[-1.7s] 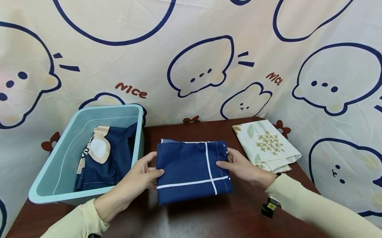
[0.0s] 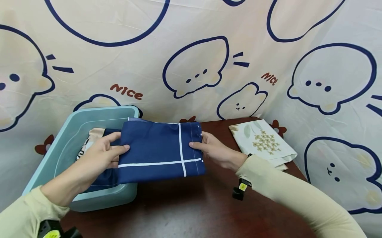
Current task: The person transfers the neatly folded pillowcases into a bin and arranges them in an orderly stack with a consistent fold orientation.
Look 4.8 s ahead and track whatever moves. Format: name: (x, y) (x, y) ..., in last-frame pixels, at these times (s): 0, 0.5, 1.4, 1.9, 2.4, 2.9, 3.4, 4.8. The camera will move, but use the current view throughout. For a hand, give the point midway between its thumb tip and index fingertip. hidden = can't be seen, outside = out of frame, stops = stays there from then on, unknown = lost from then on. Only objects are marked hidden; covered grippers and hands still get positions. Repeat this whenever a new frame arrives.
navy pillowcase with white stripes: (161, 151) (147, 148) (113, 147) (100, 144) (95, 141) (90, 141) (92, 142) (103, 144)
left hand: (126, 138) (113, 135) (93, 116) (88, 109) (82, 106) (87, 108) (91, 111) unknown
right hand: (184, 138) (173, 141) (145, 156) (126, 159) (109, 157) (97, 162) (92, 163) (91, 157)

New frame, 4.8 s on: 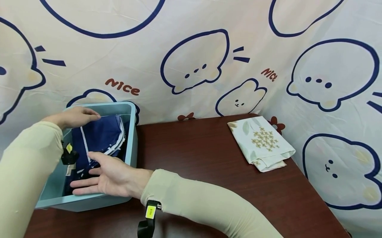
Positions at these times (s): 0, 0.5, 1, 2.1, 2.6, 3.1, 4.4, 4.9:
navy pillowcase with white stripes: (98, 144) (106, 154) stops
right hand: (85, 156) (88, 163) (94, 163) (129, 158) (153, 151) (174, 153) (203, 158) (219, 153)

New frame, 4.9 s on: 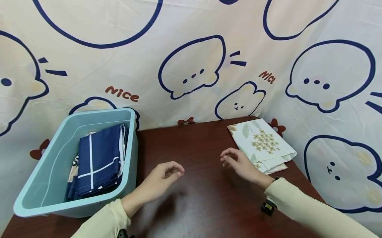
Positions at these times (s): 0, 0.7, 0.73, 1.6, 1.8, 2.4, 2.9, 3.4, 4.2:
white floral pillowcase: (262, 143) (262, 143) (262, 143) (258, 144) (251, 150) (242, 161) stops
left hand: (179, 173) (185, 182) (185, 182) (189, 184) (190, 184) (191, 183) (195, 177) (199, 171) (204, 167)
right hand: (218, 156) (239, 151) (239, 152) (243, 157) (236, 161) (221, 174) (221, 173) (232, 162) (250, 155)

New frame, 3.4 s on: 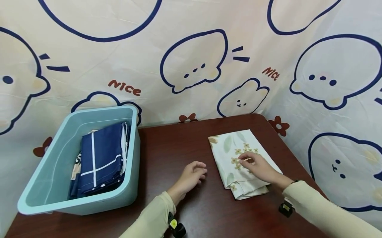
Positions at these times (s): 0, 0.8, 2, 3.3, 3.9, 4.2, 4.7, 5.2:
white floral pillowcase: (244, 161) (244, 161) (244, 161) (246, 161) (244, 168) (243, 170) (240, 170) (238, 170)
left hand: (202, 168) (207, 165) (212, 161) (219, 160) (217, 163) (218, 165) (213, 163) (211, 161)
right hand: (235, 160) (253, 153) (261, 150) (258, 160) (254, 166) (253, 164) (248, 166) (246, 165)

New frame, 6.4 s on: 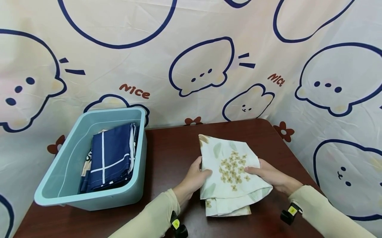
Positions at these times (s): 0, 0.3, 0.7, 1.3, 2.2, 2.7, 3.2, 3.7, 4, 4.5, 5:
white floral pillowcase: (232, 172) (229, 171) (226, 169) (222, 168) (211, 164) (201, 166) (191, 165) (183, 162) (175, 160) (161, 152) hidden
left hand: (206, 163) (203, 161) (199, 159) (197, 156) (186, 150) (176, 152) (166, 150) (157, 147) (149, 145) (134, 136) unknown
right hand: (240, 166) (238, 165) (236, 163) (231, 159) (220, 156) (210, 158) (202, 155) (193, 154) (187, 151) (176, 145) unknown

